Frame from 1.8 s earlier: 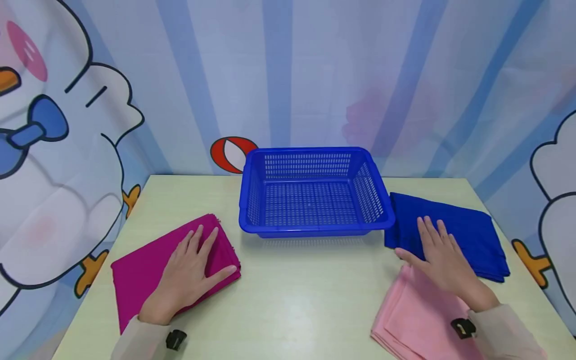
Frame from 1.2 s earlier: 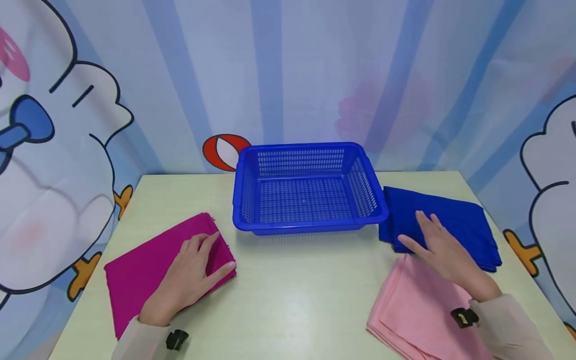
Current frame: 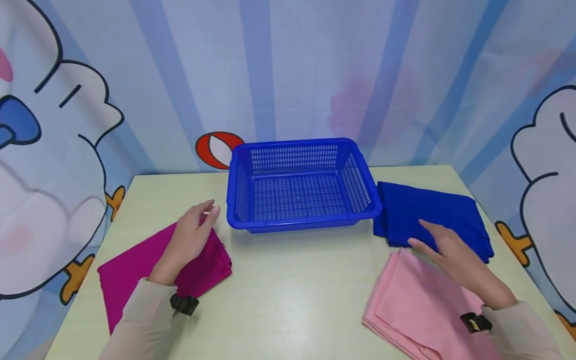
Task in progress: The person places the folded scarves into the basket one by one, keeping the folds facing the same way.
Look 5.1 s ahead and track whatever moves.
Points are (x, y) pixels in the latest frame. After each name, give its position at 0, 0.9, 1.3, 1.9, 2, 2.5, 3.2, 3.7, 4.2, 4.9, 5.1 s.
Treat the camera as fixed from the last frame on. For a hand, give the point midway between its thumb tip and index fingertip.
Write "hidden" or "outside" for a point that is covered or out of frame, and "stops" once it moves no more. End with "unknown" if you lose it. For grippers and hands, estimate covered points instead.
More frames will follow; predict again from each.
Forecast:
folded light pink scarf: (438, 309) (438, 309) (438, 309) (438, 309) (438, 309) (438, 309) (444, 313) (444, 314) (441, 314) (422, 307) (418, 307)
left hand: (221, 202) (225, 186) (227, 184) (232, 181) stops
right hand: (404, 226) (377, 261) (378, 266) (376, 290) (375, 295) (368, 308) (381, 300) (380, 299) (375, 300) (359, 296) (356, 295)

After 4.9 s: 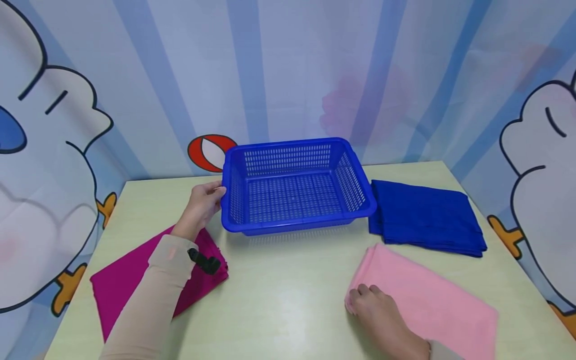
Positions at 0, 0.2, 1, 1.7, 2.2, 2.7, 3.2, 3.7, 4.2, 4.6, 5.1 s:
folded light pink scarf: (419, 304) (414, 303) (394, 297) (376, 292) (366, 290) (358, 289) (349, 290) (337, 291) (332, 292) (328, 293) (323, 295)
right hand: (356, 294) (353, 293) (334, 288) (319, 288) (311, 289) (304, 293) (297, 297) (288, 303) (282, 306) (275, 310) (269, 314)

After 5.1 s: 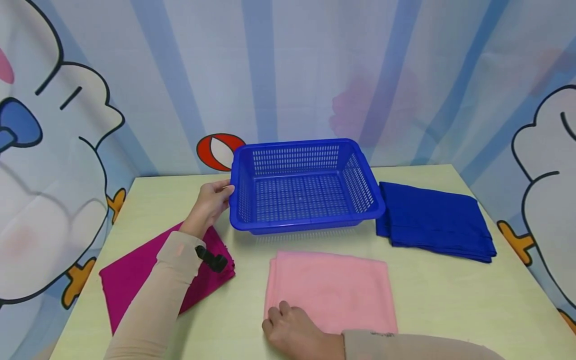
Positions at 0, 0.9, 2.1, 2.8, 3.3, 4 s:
left hand: (236, 183) (236, 183) (230, 193) (230, 214) (241, 240) (250, 257)
right hand: (275, 313) (267, 335) (274, 334) (314, 281) (357, 253) (370, 260)

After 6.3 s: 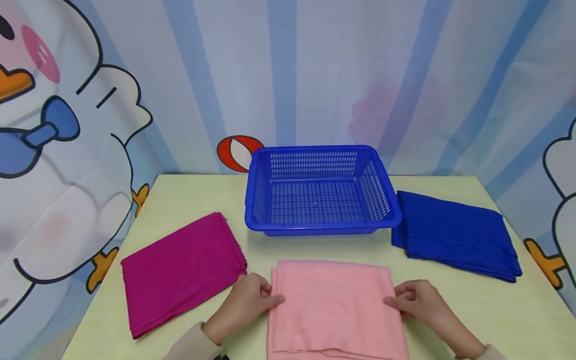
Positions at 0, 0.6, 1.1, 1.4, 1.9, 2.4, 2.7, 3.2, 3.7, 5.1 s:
folded light pink scarf: (335, 309) (335, 309) (335, 309) (335, 308) (333, 308) (335, 307) (336, 306) (335, 303) (335, 300) (341, 275)
left hand: (280, 292) (276, 291) (282, 287) (282, 284) (281, 284) (281, 283) (281, 281) (279, 277) (278, 273) (278, 248)
right hand: (379, 290) (377, 293) (376, 293) (376, 293) (376, 292) (378, 288) (379, 288) (379, 283) (381, 280) (389, 253)

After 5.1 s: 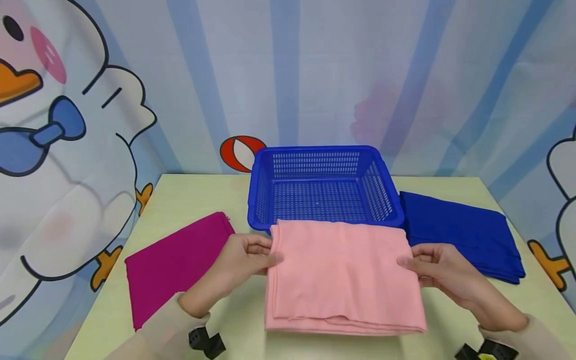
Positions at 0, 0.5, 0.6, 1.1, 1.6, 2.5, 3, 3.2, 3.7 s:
folded light pink scarf: (343, 275) (341, 257) (340, 251) (339, 237) (341, 225) (337, 200) (335, 190) (333, 188) (328, 185)
left hand: (281, 248) (277, 231) (277, 228) (278, 212) (280, 203) (279, 181) (278, 173) (279, 171) (276, 168)
right hand: (391, 253) (389, 235) (388, 231) (387, 217) (387, 206) (381, 182) (376, 174) (373, 170) (369, 167)

